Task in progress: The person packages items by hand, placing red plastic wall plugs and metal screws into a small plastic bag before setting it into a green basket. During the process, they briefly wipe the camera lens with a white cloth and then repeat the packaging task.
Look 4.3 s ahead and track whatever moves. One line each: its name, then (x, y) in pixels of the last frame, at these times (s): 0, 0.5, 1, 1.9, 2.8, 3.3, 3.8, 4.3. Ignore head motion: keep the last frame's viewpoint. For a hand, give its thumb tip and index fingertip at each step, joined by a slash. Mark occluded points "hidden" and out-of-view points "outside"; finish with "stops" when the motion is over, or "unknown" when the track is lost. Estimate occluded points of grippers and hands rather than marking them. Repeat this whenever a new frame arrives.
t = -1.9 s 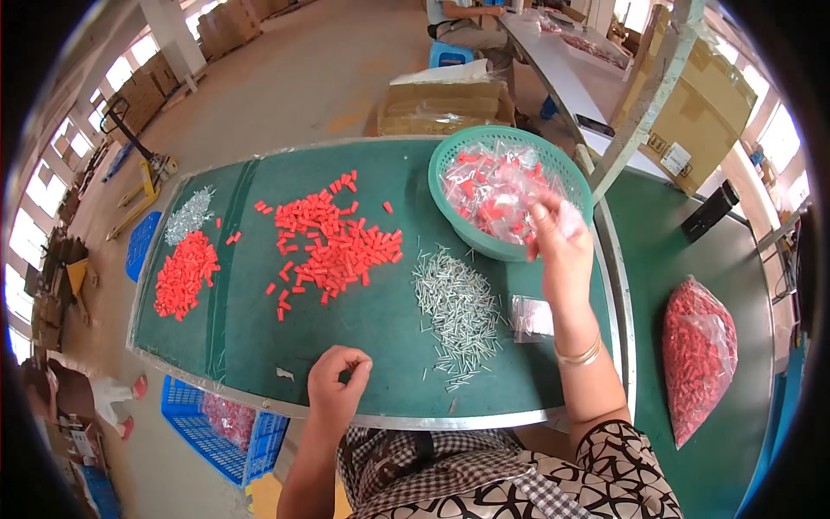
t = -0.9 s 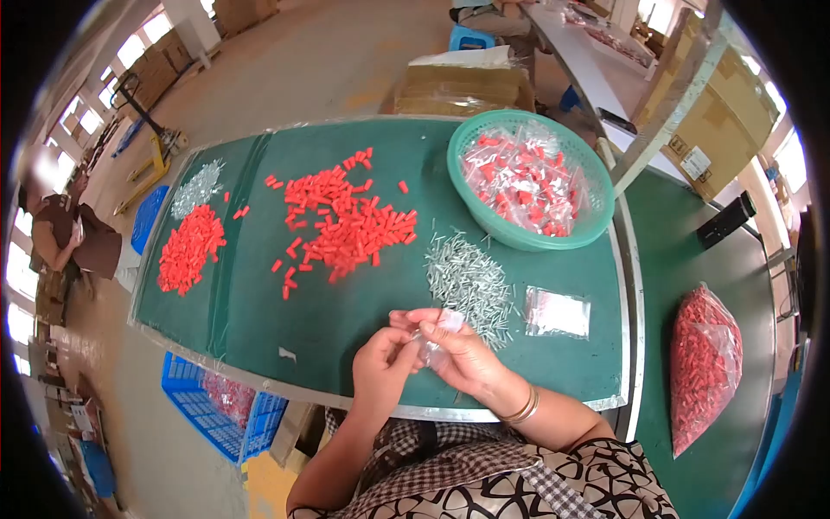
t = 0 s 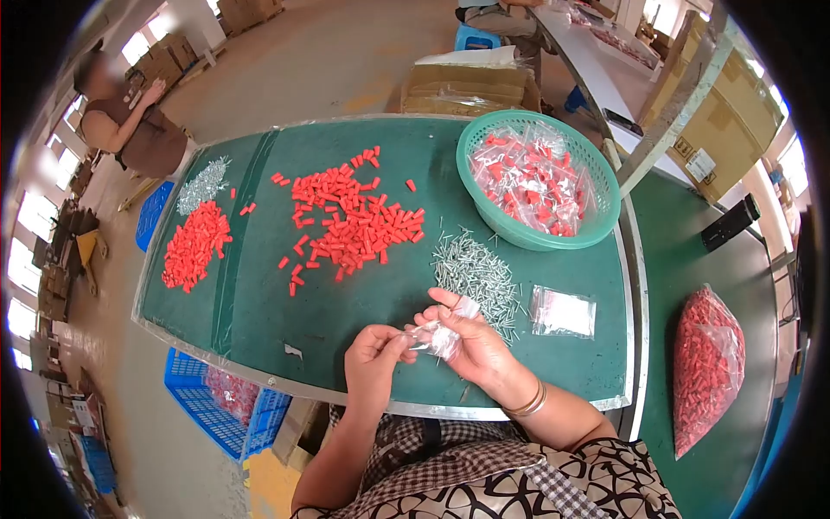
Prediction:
bundle of empty zip bags: (455, 322) (434, 338) (445, 330) (447, 334) (446, 334) (448, 338) (444, 346) (437, 352)
small clear zip bag: (423, 337) (405, 329) (408, 324) (407, 335) (411, 348) (406, 351) (400, 328) (412, 333)
left hand: (400, 336)/(401, 336) (385, 329)/(384, 328) (381, 326)/(378, 321) (396, 343)/(397, 337) (397, 343)/(397, 341) (396, 343)/(395, 342) (409, 354)/(398, 345) (405, 354)/(401, 351)
right hand: (447, 308)/(430, 293) (410, 348)/(398, 343) (427, 332)/(417, 337) (416, 341)/(410, 334) (420, 335)/(411, 347) (417, 348)/(414, 349) (418, 354)/(419, 348) (419, 357)/(430, 354)

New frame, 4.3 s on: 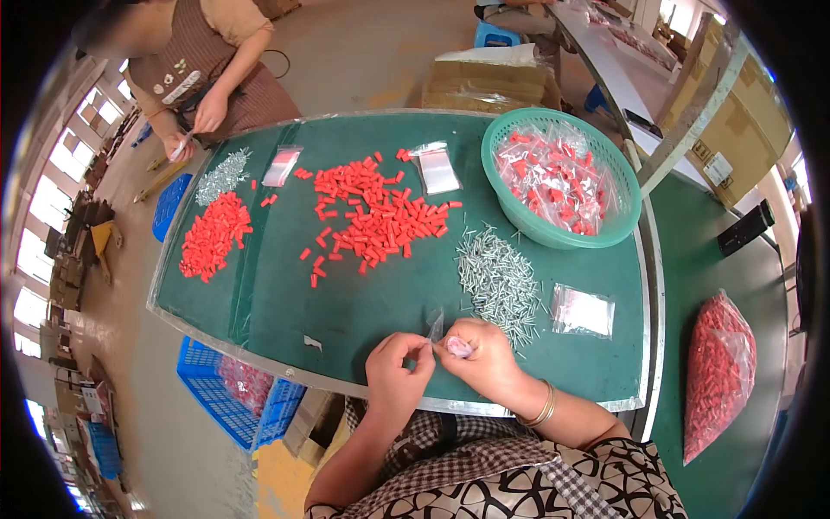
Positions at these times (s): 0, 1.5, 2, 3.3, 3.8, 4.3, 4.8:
bundle of empty zip bags: (459, 346) (458, 352) (479, 342) (474, 341) (478, 341) (484, 349) (483, 342)
small clear zip bag: (434, 327) (436, 350) (454, 340) (456, 339) (456, 340) (459, 347) (458, 339)
few red wall plugs: hidden hidden hidden (455, 334) (459, 343) (462, 350) (463, 343)
few metal screws: hidden hidden hidden hidden hidden (463, 273) (447, 278)
left hand: (426, 348)/(423, 345) (421, 347)/(417, 313) (373, 264)/(369, 245) (442, 337)/(449, 321) (431, 331)/(445, 318) (461, 283)/(462, 268) (439, 279)/(440, 277)
right hand: (440, 352)/(452, 349) (430, 371)/(427, 335) (447, 364)/(450, 330) (442, 361)/(446, 327) (444, 364)/(447, 331) (450, 372)/(451, 335) (451, 363)/(450, 329)

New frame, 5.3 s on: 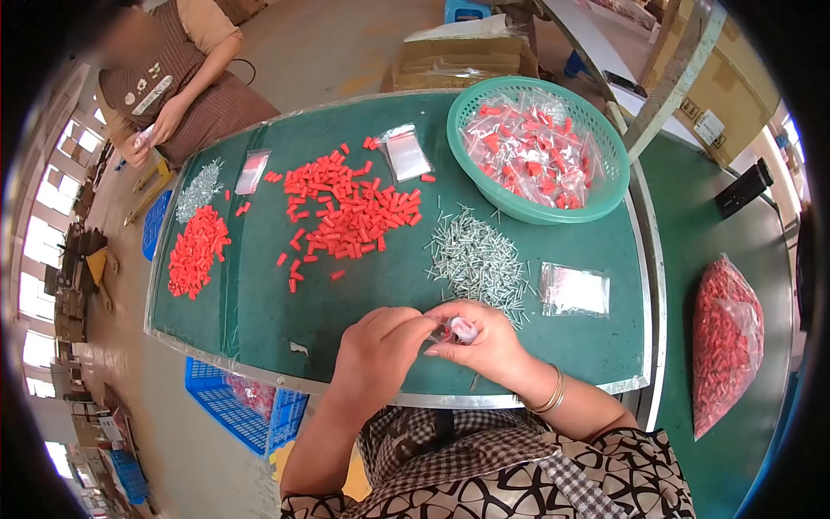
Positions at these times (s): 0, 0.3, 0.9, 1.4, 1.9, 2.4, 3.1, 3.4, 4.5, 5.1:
bundle of empty zip bags: (463, 330) (464, 333) (467, 334) (468, 332) (466, 334) (469, 330) (471, 321) (564, 246) (457, 304) (444, 325)
small clear zip bag: (441, 332) (445, 333) (438, 330) (431, 340) (432, 343) (423, 340) (425, 335) (486, 258) hidden hidden
small clear zip bag: hidden hidden hidden hidden hidden hidden hidden hidden (438, 329) (409, 353)
few red wall plugs: hidden hidden hidden hidden hidden hidden (424, 338) (475, 265) hidden hidden
left hand: (424, 335)/(427, 326) (431, 339)/(432, 329) (419, 342)/(418, 335) (416, 341)/(416, 335) (418, 343)/(414, 339) (403, 342)/(400, 340) (404, 342)/(402, 337) (393, 336)/(394, 329) (417, 325)/(418, 325) (399, 336)/(397, 311)
right hand: (428, 355)/(430, 320) (431, 356)/(430, 321) (436, 347)/(433, 318) (441, 336)/(438, 329) (441, 339)/(441, 337) (440, 339)/(440, 333) (443, 336)/(443, 331) (515, 244)/(515, 245) (444, 294)/(425, 289) (416, 338)/(416, 336)

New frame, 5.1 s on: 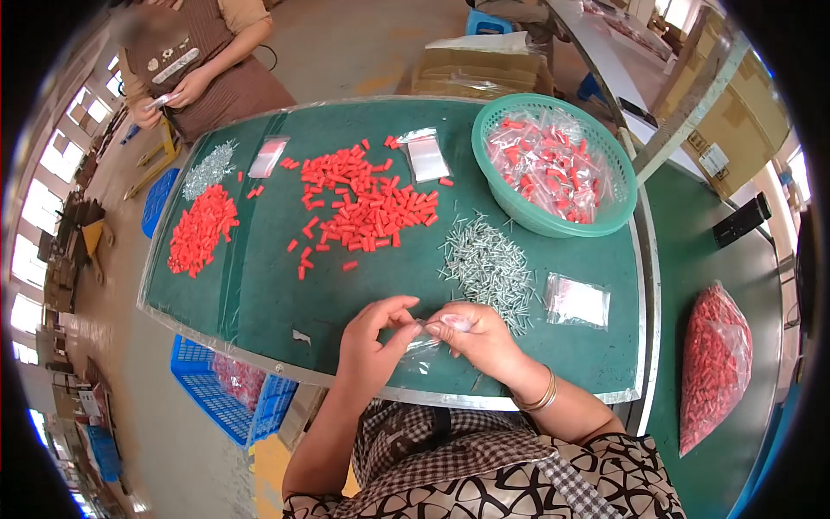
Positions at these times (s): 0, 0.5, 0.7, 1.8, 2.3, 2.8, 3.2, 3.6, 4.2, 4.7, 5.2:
bundle of empty zip bags: (455, 323) (446, 337) (455, 326) (453, 339) (458, 326) (458, 331) (455, 330) (448, 340) (446, 342) (446, 342) (441, 347)
small clear zip bag: (420, 348) (424, 364) (420, 349) (423, 346) (417, 343) (416, 331) (409, 312) (429, 313) (429, 319) (428, 318) (411, 329)
left hand: (412, 330)/(413, 305) (421, 341)/(440, 318) (409, 337)/(411, 311) (415, 335)/(418, 331) (405, 332)/(406, 330) (396, 316)/(393, 309) (411, 338)/(410, 331) (414, 337)/(417, 331) (417, 328)/(417, 321) (417, 331)/(419, 322) (407, 333)/(393, 295)
right hand: (428, 333)/(427, 332) (425, 342)/(419, 336) (427, 336)/(424, 331) (420, 344)/(441, 350) (429, 331)/(420, 339) (430, 337)/(432, 334) (430, 335)/(428, 331) (430, 342)/(435, 339) (430, 344)/(441, 340) (431, 345)/(441, 340) (429, 350)/(417, 315)

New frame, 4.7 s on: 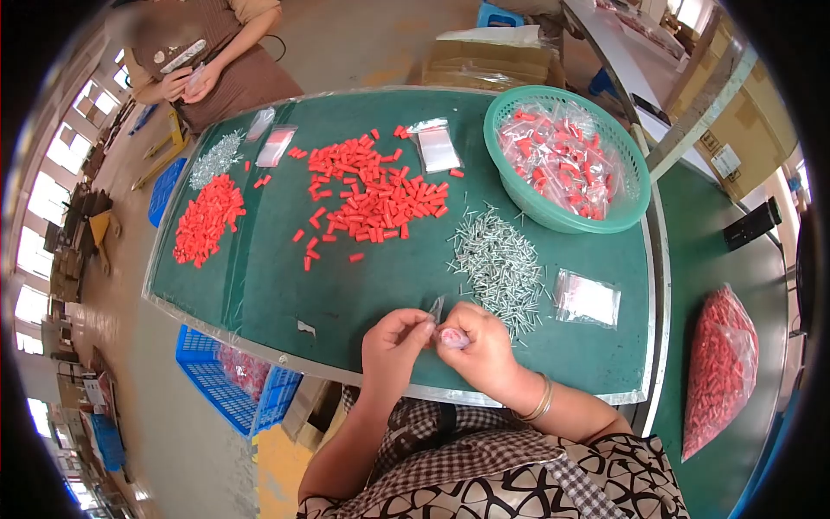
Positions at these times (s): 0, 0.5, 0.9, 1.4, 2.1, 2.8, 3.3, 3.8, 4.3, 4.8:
bundle of empty zip bags: (454, 337) (449, 342) (442, 350) (452, 340) (459, 330) (458, 331) (480, 346) (495, 337) (499, 329) (495, 326)
small clear zip bag: (436, 313) (419, 323) (426, 343) (427, 336) (435, 328) (440, 333) (455, 340) (470, 331) (475, 322) (472, 321)
few red wall plugs: hidden hidden hidden hidden (356, 236) (404, 286) (458, 339) (474, 331) (478, 323) (475, 322)
few metal screws: hidden hidden hidden hidden hidden hidden hidden (471, 240) (448, 253) (463, 297)
left hand: (425, 325)/(427, 316) (414, 327)/(400, 288) (417, 335)/(404, 288) (362, 274)/(361, 257) (356, 240)/(356, 231) (433, 339)/(442, 321) (447, 267)/(450, 248) (465, 249)/(468, 241) (441, 261)/(441, 254) (448, 299)/(456, 286)
right hand: (439, 340)/(448, 335) (436, 345)/(424, 309) (427, 362)/(415, 316) (424, 364)/(420, 319) (428, 358)/(424, 309) (425, 355)/(426, 311) (446, 369)/(445, 322) (461, 358)/(464, 313) (463, 349)/(468, 305) (459, 348)/(465, 304)

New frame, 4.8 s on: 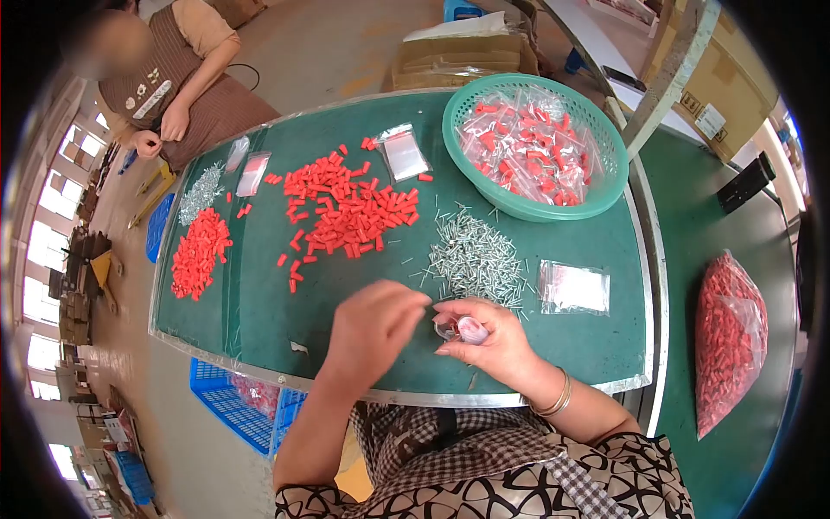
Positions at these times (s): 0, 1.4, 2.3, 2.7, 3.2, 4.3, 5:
bundle of empty zip bags: (472, 330) (493, 306) (499, 310) (477, 330) (475, 334) (479, 328) (486, 310)
small clear zip bag: (447, 327) (466, 301) (473, 304) (452, 326) (449, 329) (437, 338) (485, 176)
few red wall plugs: (451, 328) (472, 304) (479, 307) (456, 328) (454, 332) (438, 344) (488, 188)
left hand: (416, 310)/(422, 297) (432, 348)/(433, 341) (447, 364)/(446, 354) (438, 332)/(432, 321) (438, 347)/(437, 339) (419, 344)/(414, 340) (448, 189)/(445, 174)
right hand: (438, 356)/(439, 312) (456, 324)/(460, 283) (460, 331)/(466, 283) (446, 350)/(445, 306) (445, 350)/(441, 312) (452, 336)/(453, 335) (461, 311)/(453, 310)

